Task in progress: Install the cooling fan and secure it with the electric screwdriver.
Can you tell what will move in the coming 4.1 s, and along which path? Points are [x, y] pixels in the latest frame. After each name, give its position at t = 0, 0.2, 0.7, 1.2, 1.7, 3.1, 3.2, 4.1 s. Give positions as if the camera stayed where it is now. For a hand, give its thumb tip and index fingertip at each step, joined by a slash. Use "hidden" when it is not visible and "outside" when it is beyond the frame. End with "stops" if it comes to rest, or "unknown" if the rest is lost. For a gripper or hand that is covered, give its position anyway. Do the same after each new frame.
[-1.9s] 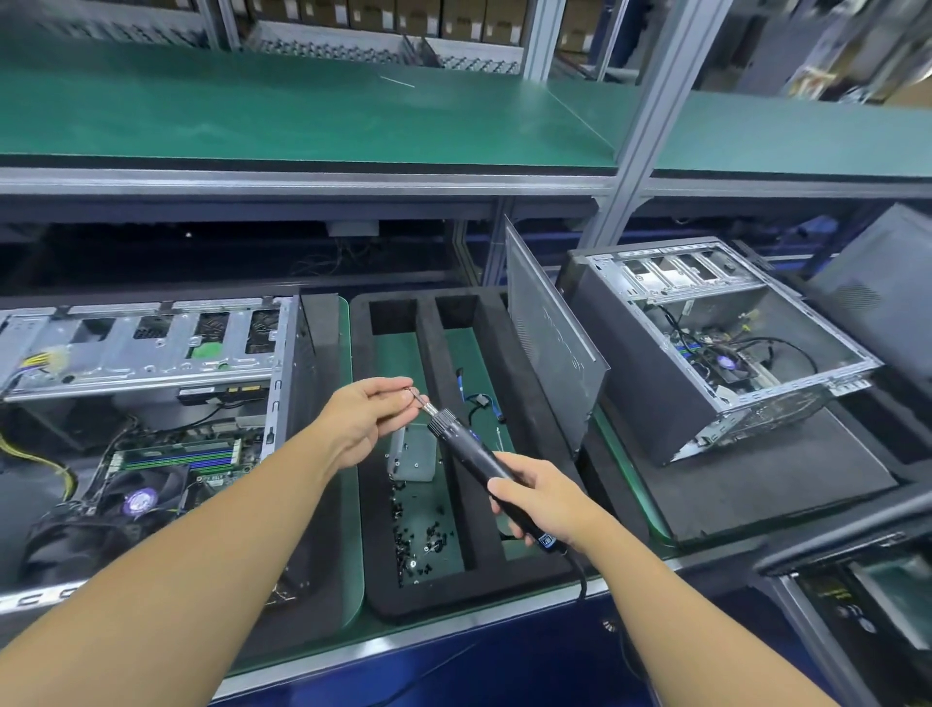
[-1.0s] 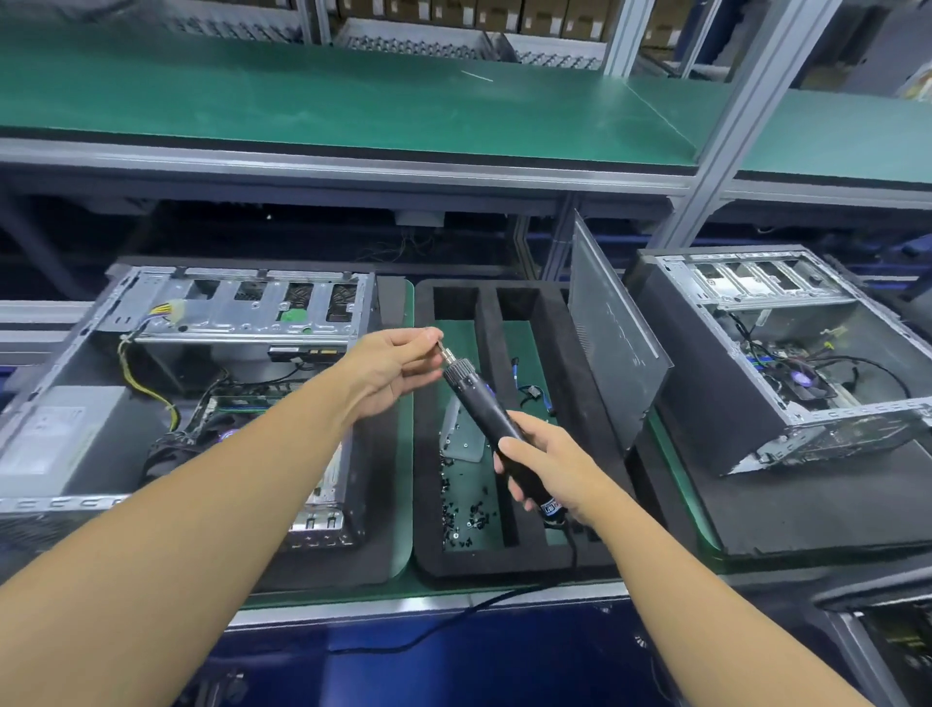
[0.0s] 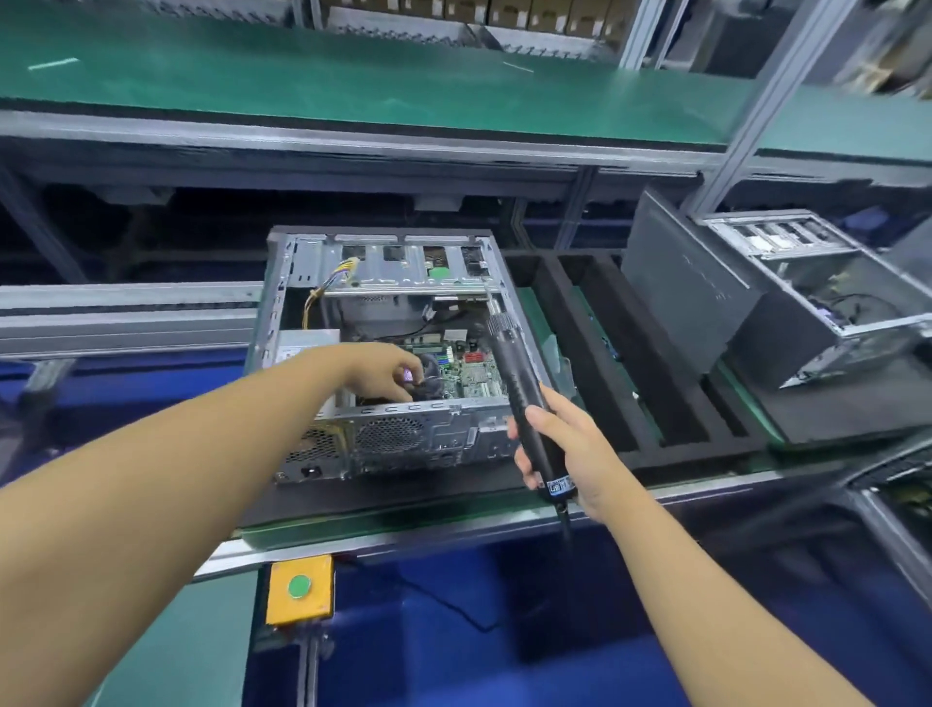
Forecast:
black electric screwdriver: [527, 401] [529, 417] [506, 444] [524, 438] [545, 434] [616, 429] [618, 423] [625, 387]
open computer case: [390, 343] [390, 343] [398, 342] [407, 332] [419, 305] [426, 317] [428, 318] [408, 321]
small black screw: [491, 272] [485, 285] [467, 317] [485, 309] [503, 333] [549, 354] [547, 352] [547, 329]
left hand: [407, 400]/[417, 384] [411, 400]/[408, 394] [419, 434]/[433, 393] [437, 412]/[420, 389] [470, 367]/[461, 339] [506, 359]/[481, 337] [510, 362]/[483, 342] [520, 347]/[497, 325]
right hand: [520, 408]/[510, 394] [522, 423]/[512, 412] [504, 455]/[488, 443] [518, 446]/[501, 438] [547, 437]/[531, 441] [616, 431]/[601, 407] [621, 430]/[600, 403] [633, 395]/[606, 368]

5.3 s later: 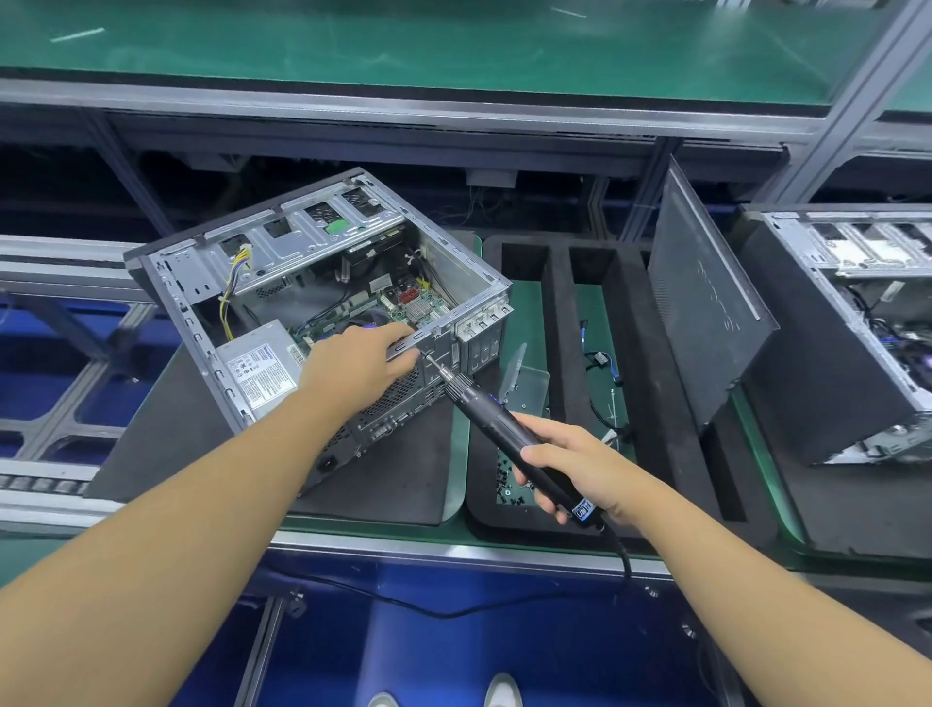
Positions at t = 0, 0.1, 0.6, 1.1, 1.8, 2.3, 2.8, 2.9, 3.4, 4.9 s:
black electric screwdriver: [515, 442] [515, 443] [518, 441] [513, 442] [505, 445] [503, 446] [501, 441] [500, 441] [498, 439] [487, 441]
small black screw: [428, 357] [429, 358] [432, 356] [428, 357] [421, 358] [419, 357] [416, 354] [414, 353] stops
left hand: [411, 343]/[404, 335] [411, 341]/[400, 340] [408, 343]/[407, 333] [407, 342]/[404, 344] [400, 350]/[406, 335] [403, 350]/[412, 325] [387, 331]/[408, 333] [385, 327]/[406, 333] [379, 317]/[399, 321] [384, 315]/[404, 330]
right hand: [523, 455]/[496, 414] [523, 455]/[497, 414] [524, 453]/[500, 412] [520, 454]/[495, 414] [510, 455]/[487, 416] [506, 453]/[482, 419] [504, 450]/[478, 426] [505, 451]/[478, 419] [494, 439]/[477, 414] [483, 449]/[478, 405]

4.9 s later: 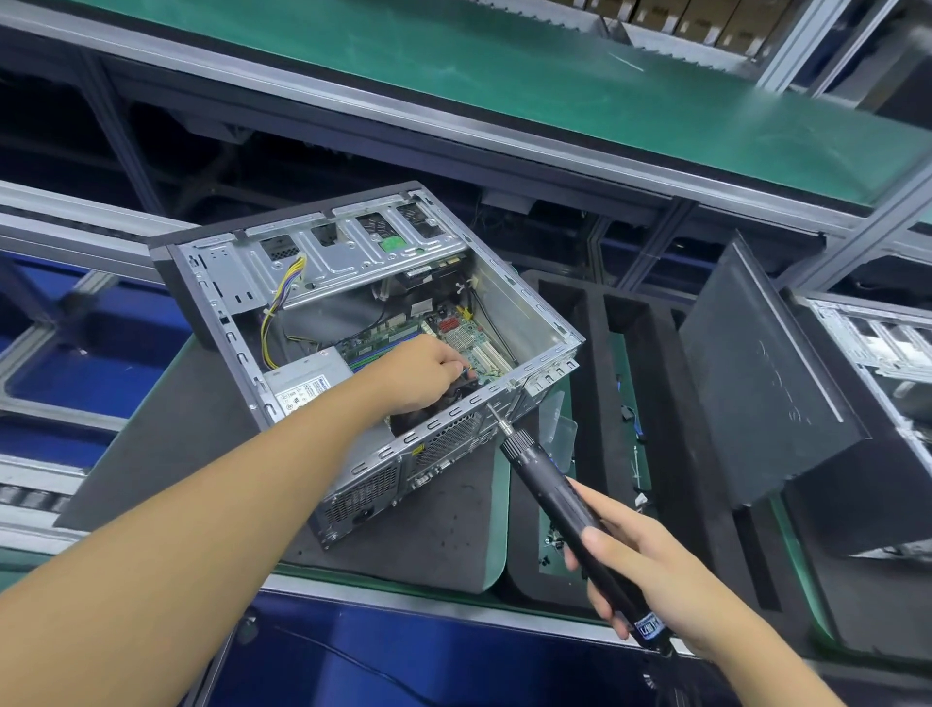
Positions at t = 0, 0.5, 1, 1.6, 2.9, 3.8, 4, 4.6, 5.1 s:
black electric screwdriver: [575, 525] [574, 526] [575, 524] [574, 523] [586, 549] [639, 528] [667, 520] [678, 528] [673, 537]
open computer case: [376, 343] [376, 343] [376, 343] [376, 343] [368, 345] [343, 343] stops
black cooling fan: [434, 404] [457, 394] [462, 391] hidden hidden hidden hidden hidden hidden
left hand: [453, 358]/[469, 375] [464, 367]/[481, 372] [464, 373]/[465, 393] [469, 374]/[485, 378] [488, 413]/[492, 384] [462, 406]/[433, 410] [490, 403]/[481, 378] [546, 519]/[546, 517] [535, 510]/[546, 505]
right hand: [577, 537]/[559, 479] [575, 536]/[560, 476] [575, 532]/[561, 477] [577, 533]/[560, 473] [580, 556]/[562, 533] [626, 568]/[610, 513] [651, 557]/[637, 506] [663, 549]/[656, 506] [658, 552]/[648, 520]

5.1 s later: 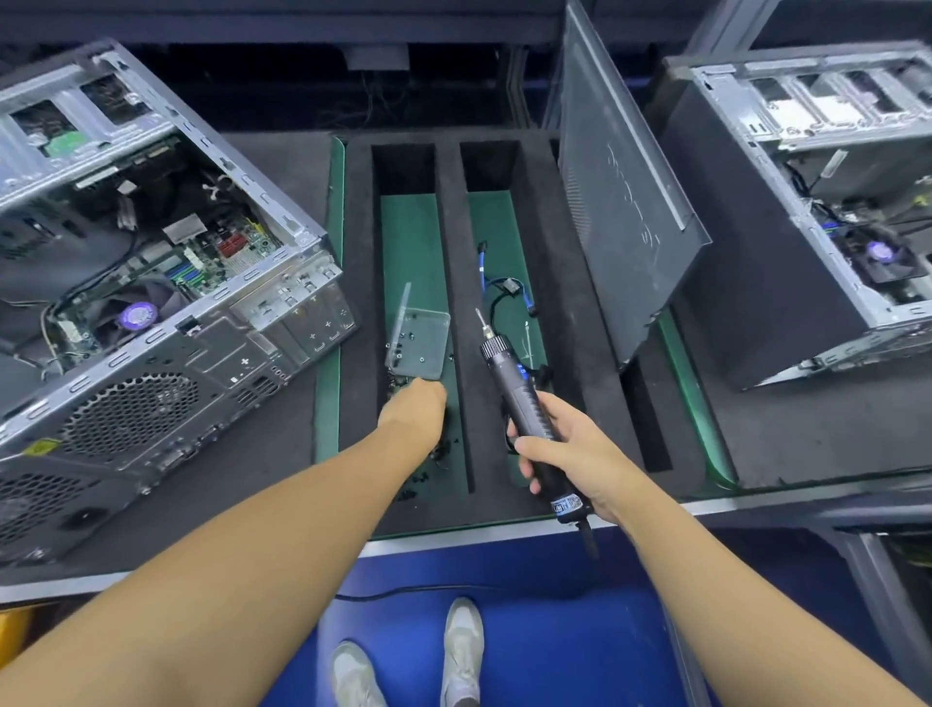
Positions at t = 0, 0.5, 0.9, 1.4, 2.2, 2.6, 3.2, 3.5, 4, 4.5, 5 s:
black electric screwdriver: [532, 423] [529, 421] [531, 422] [529, 426] [528, 426] [528, 426] [529, 429] [534, 439] [514, 444] [491, 447] [463, 461]
small black screw: hidden hidden hidden hidden hidden hidden hidden [418, 350] [392, 354] [370, 371] [330, 381]
left hand: [400, 426]/[421, 415] [443, 396]/[446, 396] [427, 452]/[426, 427] [407, 422]/[419, 416] [413, 468]/[418, 438] [417, 457]/[420, 442] [434, 436]/[439, 434] [419, 355]/[416, 354] [395, 368]/[385, 361] [361, 371]/[354, 363] [320, 375]/[328, 376]
right hand: [512, 445]/[505, 411] [512, 444]/[503, 414] [515, 445]/[510, 426] [513, 447]/[503, 413] [514, 446]/[503, 418] [514, 446]/[503, 418] [514, 449]/[502, 416] [527, 465]/[503, 429] [519, 479]/[488, 449] [499, 479]/[460, 443] [464, 496]/[427, 460]

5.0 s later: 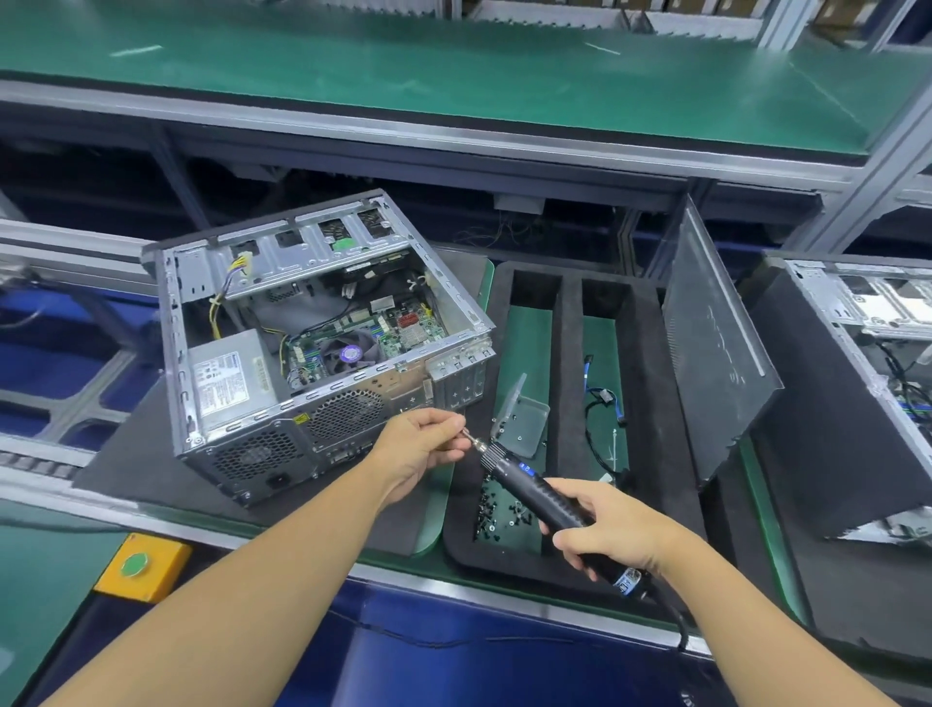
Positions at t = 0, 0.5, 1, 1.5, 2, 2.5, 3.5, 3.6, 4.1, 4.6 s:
black electric screwdriver: [555, 515] [501, 514] [435, 540] [376, 560] [363, 547] [366, 555] [353, 543] [353, 543] [449, 532] [531, 501]
small black screw: [463, 429] [418, 425] [348, 426] [298, 436] [290, 427] [291, 429] hidden hidden hidden hidden
left hand: [459, 422]/[461, 425] [418, 414]/[424, 424] [336, 428]/[318, 438] [294, 422]/[290, 394] [291, 422]/[286, 406] [292, 423]/[285, 408] [293, 424]/[297, 387] [294, 424]/[298, 389] [297, 413]/[294, 391] [342, 418]/[335, 403]
right hand: [551, 542]/[525, 506] [496, 547]/[477, 504] [423, 581]/[405, 531] [362, 596]/[350, 547] [346, 582]/[337, 526] [345, 582]/[336, 521] [322, 572]/[335, 551] [325, 581]/[340, 558] [419, 566]/[432, 538] [510, 521]/[514, 501]

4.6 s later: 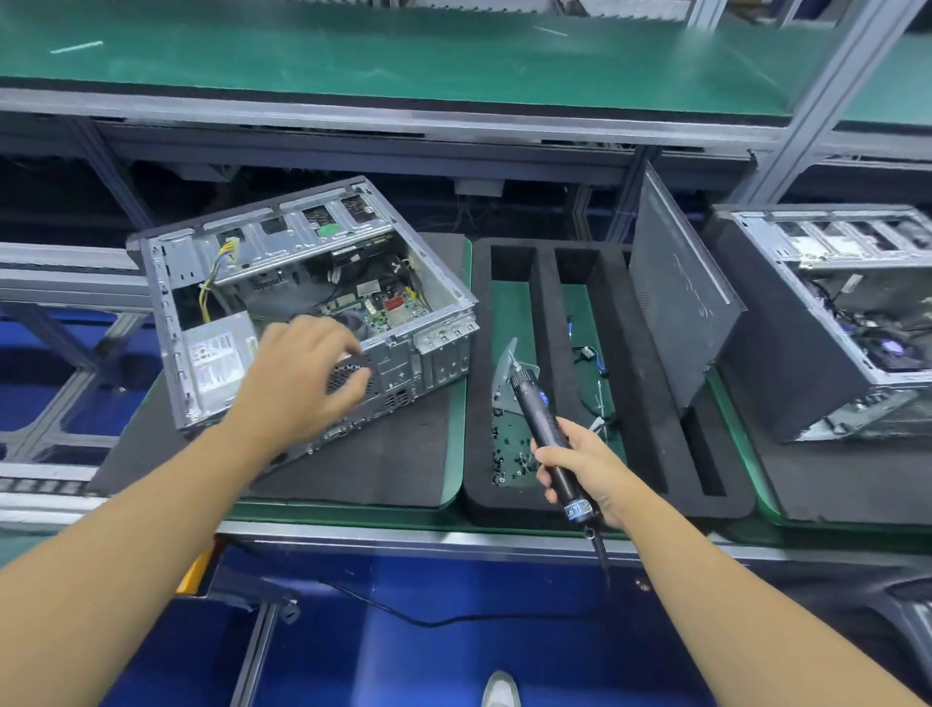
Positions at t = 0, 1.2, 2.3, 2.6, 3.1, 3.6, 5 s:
black electric screwdriver: [548, 439] [599, 443] [586, 452] [577, 463] [549, 479] [466, 494] [434, 491]
small black screw: hidden hidden [514, 358] [504, 365] [474, 365] [402, 395] [378, 399]
left hand: [378, 377]/[368, 366] [514, 465]/[512, 454] [515, 355]/[523, 354] [503, 362]/[514, 362] [470, 368]/[483, 366] [373, 361]/[364, 367] [357, 390]/[331, 353]
right hand: [532, 457]/[531, 442] [585, 448]/[576, 432] [572, 465]/[566, 448] [560, 479]/[554, 462] [530, 499]/[523, 482] [443, 526]/[436, 478] [413, 513]/[416, 439]

